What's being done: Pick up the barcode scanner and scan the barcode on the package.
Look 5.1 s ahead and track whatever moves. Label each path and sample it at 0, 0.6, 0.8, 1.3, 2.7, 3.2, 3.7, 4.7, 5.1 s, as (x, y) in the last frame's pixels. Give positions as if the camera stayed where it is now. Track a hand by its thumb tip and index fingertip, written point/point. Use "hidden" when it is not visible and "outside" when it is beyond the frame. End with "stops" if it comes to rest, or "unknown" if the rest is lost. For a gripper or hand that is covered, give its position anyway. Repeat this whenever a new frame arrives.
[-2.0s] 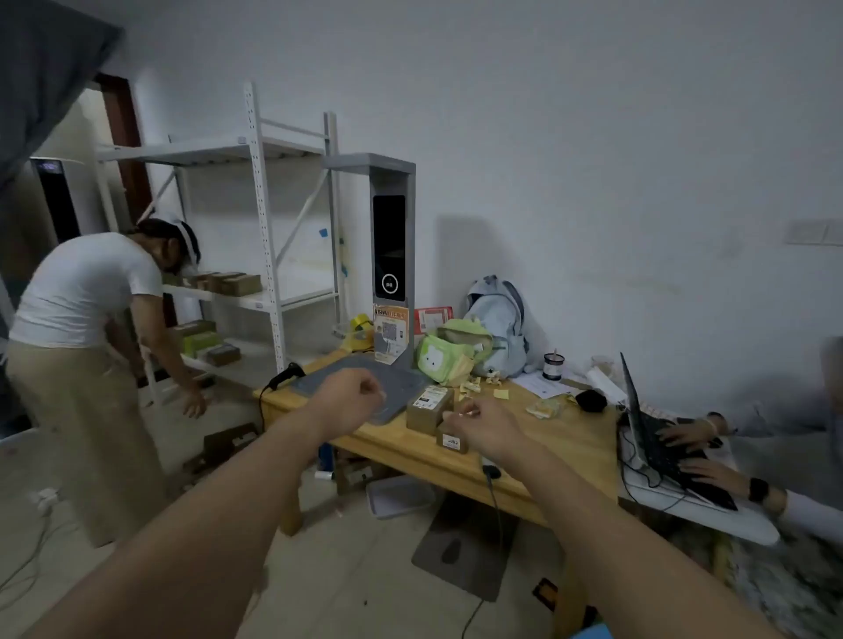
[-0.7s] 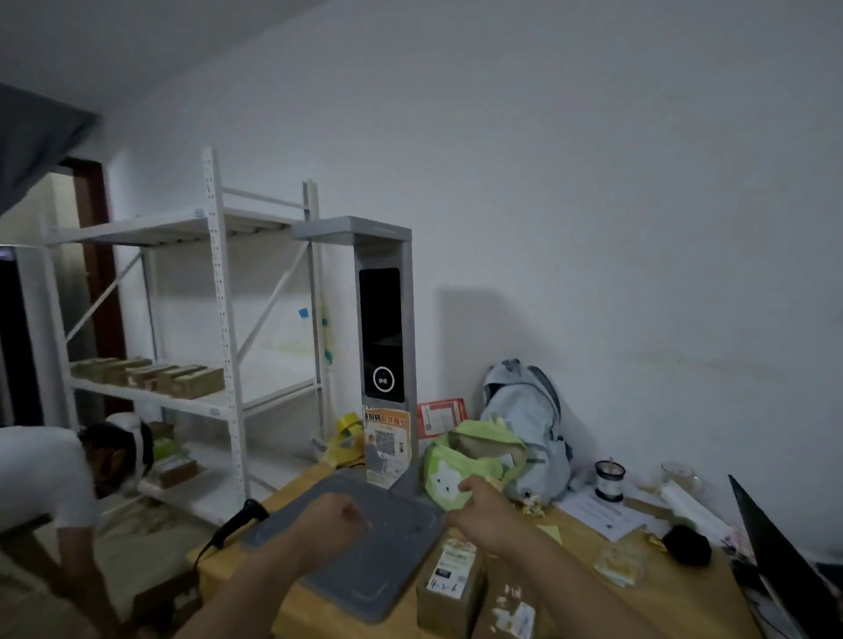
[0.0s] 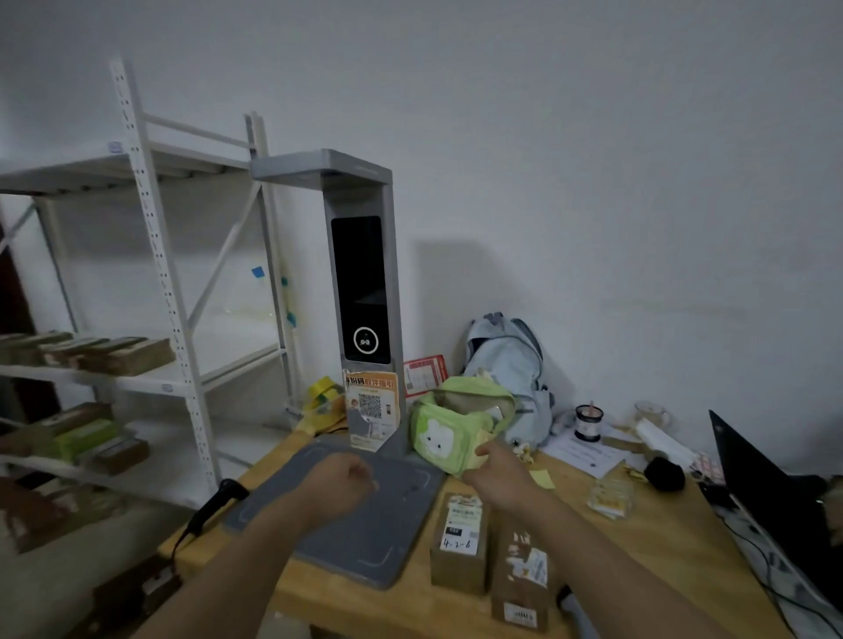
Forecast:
handheld barcode scanner: (570, 606) hidden hidden hidden outside (604, 593) (495, 514) (481, 519) (480, 519)
left hand: (372, 477)/(371, 488) (396, 431)/(395, 431) (412, 401)/(413, 402) (444, 401)/(440, 405) (454, 509)/(456, 510) (446, 523)/(450, 523) (443, 532)/(449, 532) stops
right hand: (458, 475)/(474, 449) (445, 423)/(454, 407) (454, 399)/(459, 390) (477, 398)/(482, 400) (571, 610)/(598, 630) (570, 569)/(571, 571) (466, 477)/(471, 490) (457, 488)/(452, 497) (457, 490)/(450, 495)

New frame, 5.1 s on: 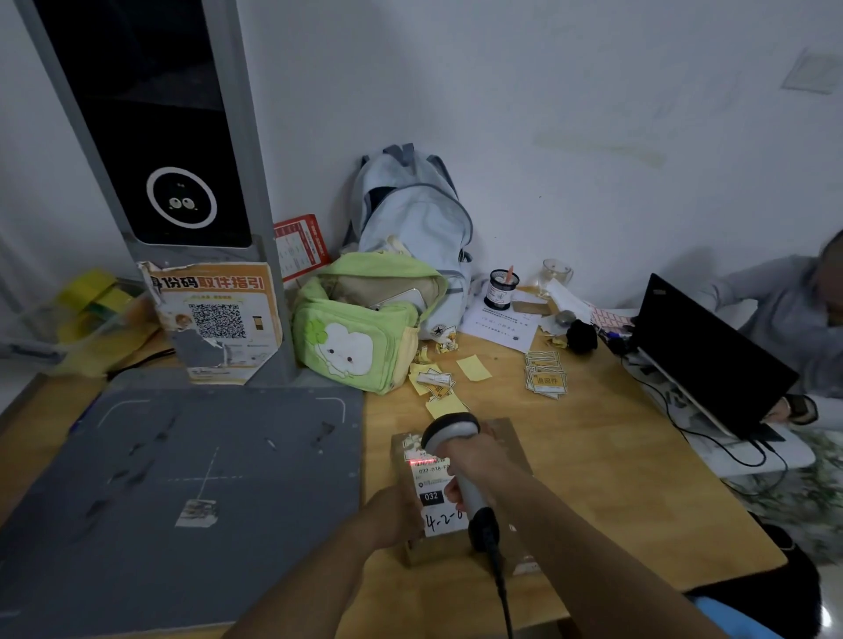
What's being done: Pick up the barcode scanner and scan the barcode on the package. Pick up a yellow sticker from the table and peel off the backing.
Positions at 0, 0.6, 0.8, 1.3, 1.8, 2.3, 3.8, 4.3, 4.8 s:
handheld barcode scanner: (464, 470) (467, 466) (508, 461) (617, 517) (581, 512) (573, 512) stops
yellow sticker with black characters: (548, 379) (548, 379) (548, 379) (548, 379) (548, 379) (548, 379) (547, 376) (565, 365) (571, 355)
left hand: (415, 512)/(419, 508) (415, 513)/(421, 515) (414, 500)/(424, 500) (419, 460)/(423, 460) (435, 441)/(439, 440) (479, 395)/(481, 396) (532, 372)/(536, 373) (517, 353)/(519, 355) (511, 364)/(512, 367)
right hand: (450, 461)/(449, 477) (448, 456)/(450, 470) (489, 445)/(490, 451) (586, 506)/(603, 513) (572, 504)/(585, 512) (612, 425)/(627, 413) (556, 381)/(561, 384) (574, 370)/(577, 367) (576, 365)/(573, 357)

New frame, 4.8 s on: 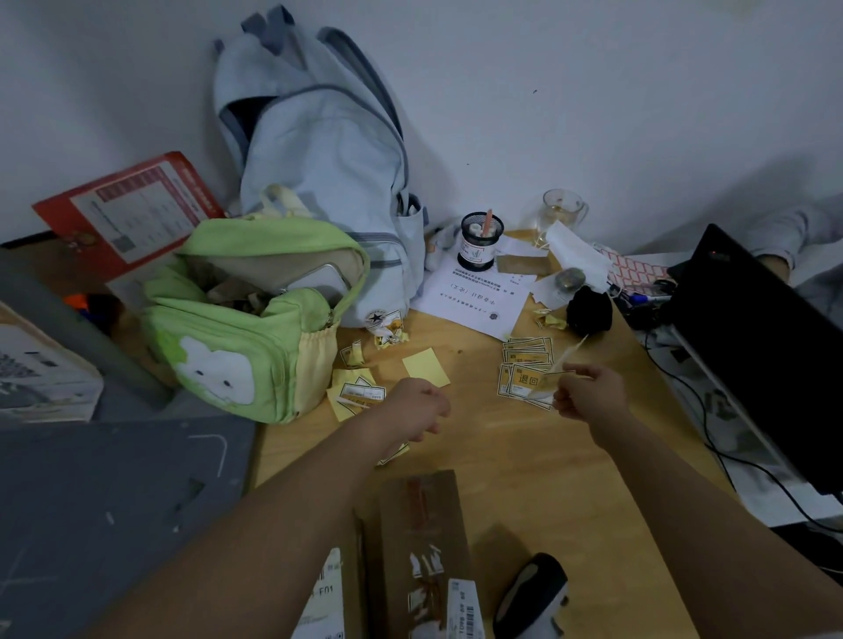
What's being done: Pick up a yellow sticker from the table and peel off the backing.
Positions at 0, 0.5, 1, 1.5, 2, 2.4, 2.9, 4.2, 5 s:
yellow sticker with black characters: (558, 366) (533, 377) (485, 322) (369, 226) outside hidden hidden hidden hidden
yellow sticker with pale yellow back: (543, 383) (530, 406) stops
left hand: (447, 405)/(451, 407) (449, 401)/(455, 403) (445, 350)/(450, 355) (333, 230)/(344, 222) outside unknown
right hand: (563, 385)/(561, 369) (555, 381)/(560, 372) (509, 322)/(506, 306) (414, 230)/(407, 199) unknown

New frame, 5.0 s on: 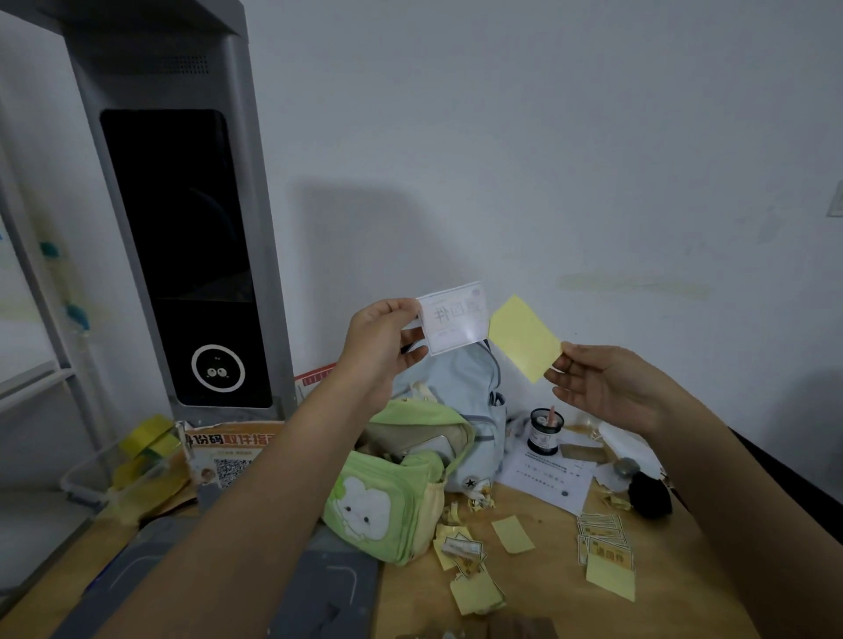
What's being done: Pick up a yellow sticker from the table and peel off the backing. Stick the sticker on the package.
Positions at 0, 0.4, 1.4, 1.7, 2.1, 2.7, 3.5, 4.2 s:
yellow sticker with black characters: (453, 318) (473, 314) (433, 434) (417, 455) (431, 419) (452, 448) (434, 603) outside
pale yellow backing paper: (524, 337) (560, 409) (488, 547) (504, 588) stops
left hand: (416, 308)/(422, 307) (434, 310)/(440, 308) (410, 423)/(419, 421) (394, 444)/(403, 442) (430, 413)/(439, 409) (425, 442)/(419, 435) (421, 603)/(401, 581) outside/(383, 634)
right hand: (556, 348)/(553, 353) (560, 402)/(564, 413) (489, 527)/(487, 523) (476, 510)/(473, 508) (433, 406)/(425, 408) (457, 450)/(469, 420) (447, 595)/(463, 579) outside/(477, 603)

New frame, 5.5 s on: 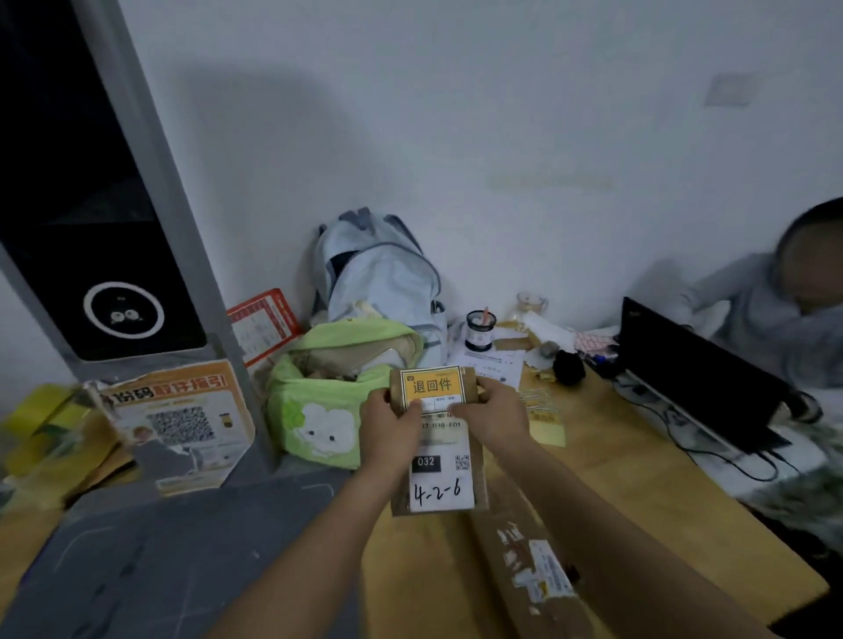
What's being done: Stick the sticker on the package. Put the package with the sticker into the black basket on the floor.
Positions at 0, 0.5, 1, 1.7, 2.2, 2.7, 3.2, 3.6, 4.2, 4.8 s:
small cardboard package labeled 4-2-6: (437, 441) (641, 394) outside hidden hidden hidden hidden hidden hidden hidden
yellow sticker with black characters: (433, 390) (642, 317) outside hidden hidden hidden hidden hidden hidden hidden
left hand: (418, 396)/(406, 393) (630, 324)/(595, 307) outside unknown
right hand: (450, 409)/(452, 391) (678, 348)/(745, 323) outside unknown

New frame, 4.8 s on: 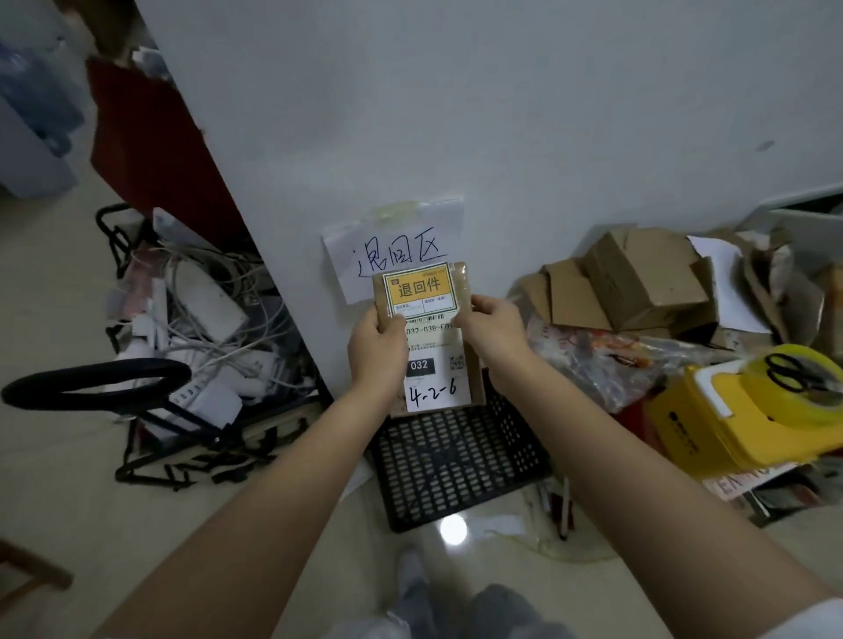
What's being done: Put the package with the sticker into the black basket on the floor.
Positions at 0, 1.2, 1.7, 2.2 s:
small cardboard package labeled 4-2-6: (429, 339) (403, 426) (406, 453) (410, 447)
yellow sticker with black characters: (420, 291) (395, 402) (400, 432) (404, 434)
left hand: (402, 314)/(418, 308) (398, 432)/(389, 415) (408, 461)/(396, 445) (387, 465)/(386, 466)
right hand: (453, 316)/(444, 303) (416, 434)/(419, 417) (417, 462)/(414, 446) (442, 450)/(442, 448)

